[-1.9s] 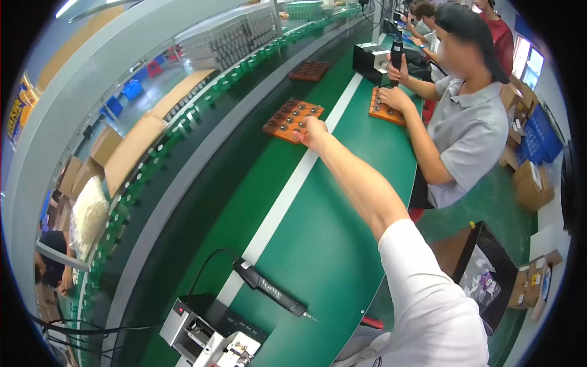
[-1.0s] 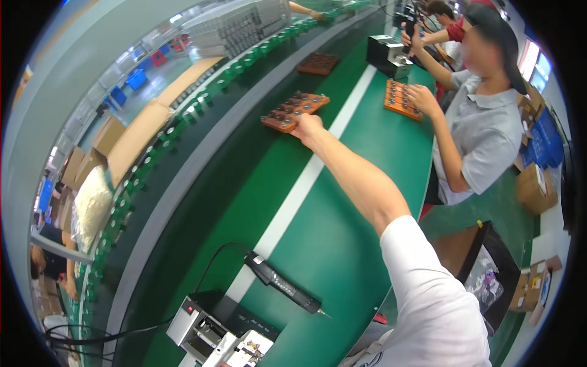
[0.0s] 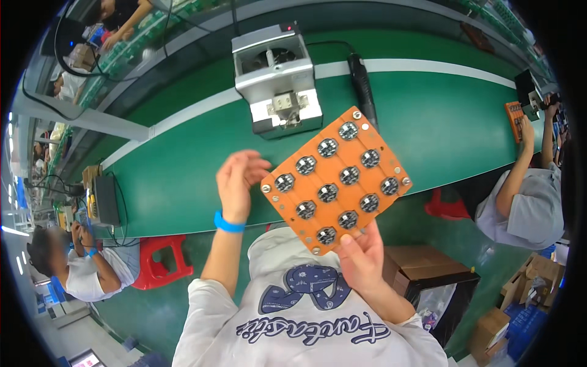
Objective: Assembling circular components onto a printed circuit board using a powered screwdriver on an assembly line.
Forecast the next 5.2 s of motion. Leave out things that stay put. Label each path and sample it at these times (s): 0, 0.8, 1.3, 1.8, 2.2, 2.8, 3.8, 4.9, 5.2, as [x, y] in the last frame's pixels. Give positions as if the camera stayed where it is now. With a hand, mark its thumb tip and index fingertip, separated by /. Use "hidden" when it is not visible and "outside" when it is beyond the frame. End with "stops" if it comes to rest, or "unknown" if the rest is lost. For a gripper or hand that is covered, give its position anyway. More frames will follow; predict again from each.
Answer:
orange fixture tray with round circuit boards: [337, 181] [336, 187] [338, 188] [337, 186] [340, 184] [335, 182] [319, 172] [312, 173] [312, 173]
black electric screwdriver: [363, 92] [363, 92] [363, 92] [363, 92] [363, 92] [363, 92] [363, 92] [391, 161] [385, 172]
left hand: [241, 155]/[256, 155] [271, 157]/[281, 140] [273, 155]/[279, 140] [274, 151]/[269, 147] [270, 110]/[266, 103] [247, 98]/[249, 108] [265, 151]/[268, 153] [256, 226]/[246, 189] [254, 224]/[247, 180]
right hand: [346, 237]/[355, 200] [331, 229]/[341, 205] [335, 229]/[343, 204] [332, 228]/[341, 204] [331, 227]/[342, 203] [326, 226]/[339, 203] [334, 209]/[334, 221] [382, 160]/[378, 143] [375, 176]/[371, 150]

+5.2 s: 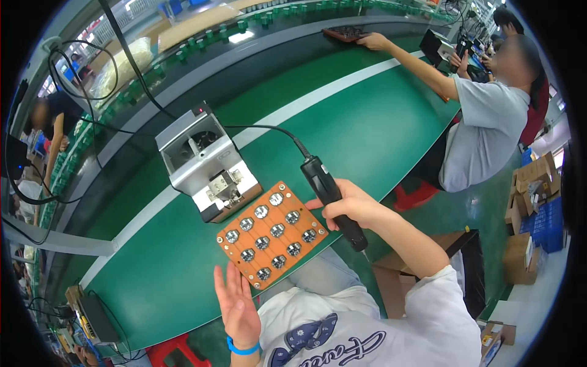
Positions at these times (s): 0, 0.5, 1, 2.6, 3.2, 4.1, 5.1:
black electric screwdriver: [335, 205] [357, 209] [270, 244] [222, 193] [194, 224] [197, 225] [205, 166]
left hand: [240, 301]/[218, 265] [304, 313]/[287, 271] [300, 309]/[292, 284] [231, 250]/[228, 239] [232, 252]/[231, 238] [230, 250]/[227, 239] [244, 247]/[234, 234]
right hand: [326, 214]/[314, 193] [389, 195]/[345, 169] [356, 186]/[256, 200] [216, 211]/[198, 143] [184, 265]/[168, 186] [226, 257]/[181, 190] [279, 127]/[181, 118]

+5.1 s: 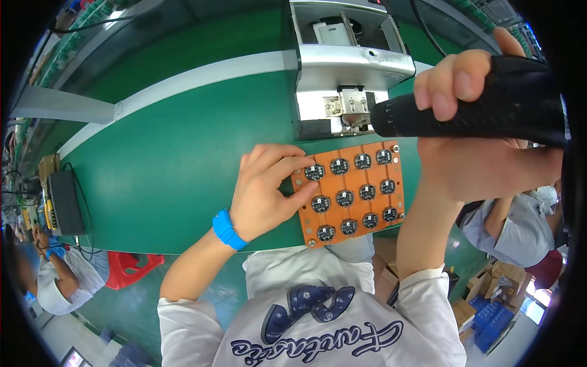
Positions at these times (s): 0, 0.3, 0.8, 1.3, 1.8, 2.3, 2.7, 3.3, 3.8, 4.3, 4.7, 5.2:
black electric screwdriver: [475, 104] [453, 89] [396, 175] [378, 184] [427, 193] [445, 92] [436, 163] [420, 158] [453, 136] [428, 169] [418, 164] [413, 179]
left hand: [310, 188]/[309, 166] [309, 185]/[309, 165] [313, 184]/[311, 166] [310, 186]/[310, 166] [307, 186]/[310, 166] [332, 184]/[332, 158] [337, 177]/[336, 160] [337, 178]/[336, 161] [336, 177]/[336, 161] [337, 174]/[337, 160] [335, 177]/[337, 159] [333, 178]/[336, 158]

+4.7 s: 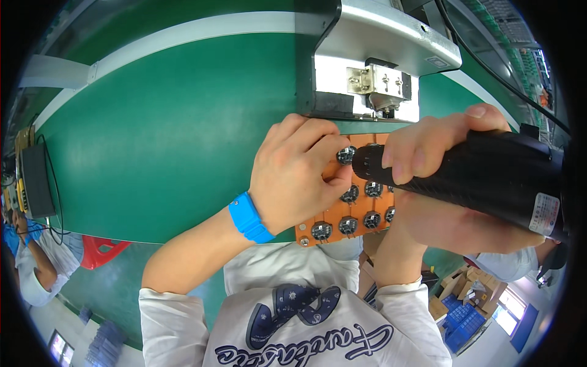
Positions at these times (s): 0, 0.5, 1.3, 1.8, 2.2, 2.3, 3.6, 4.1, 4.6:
black electric screwdriver: [462, 174] [461, 194] [504, 172] [481, 161] [480, 158] [482, 160] [501, 100] [484, 177] [475, 176]
left hand: [337, 166]/[342, 147] [334, 167]/[341, 146] [363, 167]/[364, 146] [366, 163]/[365, 149] [365, 162]/[366, 148] [365, 163]/[366, 148] [366, 163]/[369, 145] [364, 163]/[366, 145] [360, 167]/[367, 145]
right hand: [546, 271]/[488, 102] [546, 283]/[504, 87] unknown

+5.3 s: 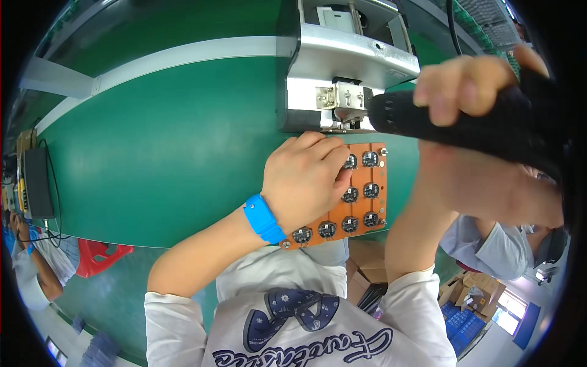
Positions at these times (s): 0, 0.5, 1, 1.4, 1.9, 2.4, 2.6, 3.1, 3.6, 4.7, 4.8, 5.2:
black electric screwdriver: [472, 119] [481, 167] [463, 154] [465, 159] [468, 102] [471, 165] [465, 164] [462, 165] [454, 172] [482, 200] [482, 200] [483, 206]
left hand: [344, 171]/[343, 160] [353, 172]/[352, 152] [347, 165]/[348, 156] [355, 165]/[352, 156] [355, 165]/[357, 154] [360, 169]/[355, 157] [360, 170]/[358, 155] [356, 172]/[360, 152] [355, 172]/[361, 153] [341, 167]/[348, 158] [338, 166]/[346, 154] [353, 166]/[356, 156]
right hand: [557, 238]/[514, 29] [542, 238]/[503, 107] [517, 201]/[465, 101] [507, 213]/[465, 115] [555, 216]/[474, 5] [531, 216]/[484, 109] [526, 212]/[475, 111] [522, 215]/[471, 112] [515, 222]/[468, 122] [516, 238]/[504, 166] [515, 240]/[505, 170] [514, 239]/[507, 179]

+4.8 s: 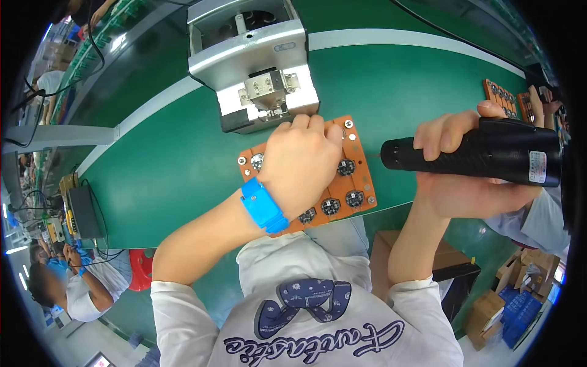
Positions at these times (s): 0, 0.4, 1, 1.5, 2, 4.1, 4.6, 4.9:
black electric screwdriver: [473, 151] [479, 160] [465, 125] [271, 8] [417, 93] [391, 118] [410, 99] [245, 42]
left hand: [316, 153]/[321, 140] [321, 149]/[317, 139] [215, 27]/[209, 26] [206, 89]/[197, 93] [296, 170]/[287, 167] [320, 167]/[315, 152] [321, 168]/[319, 152] [271, 191]/[264, 175]
right hand: [538, 201]/[487, 99] [538, 200]/[496, 110] [558, 194]/[496, 34] outside [559, 155]/outside [504, 184]/[366, 53] unknown

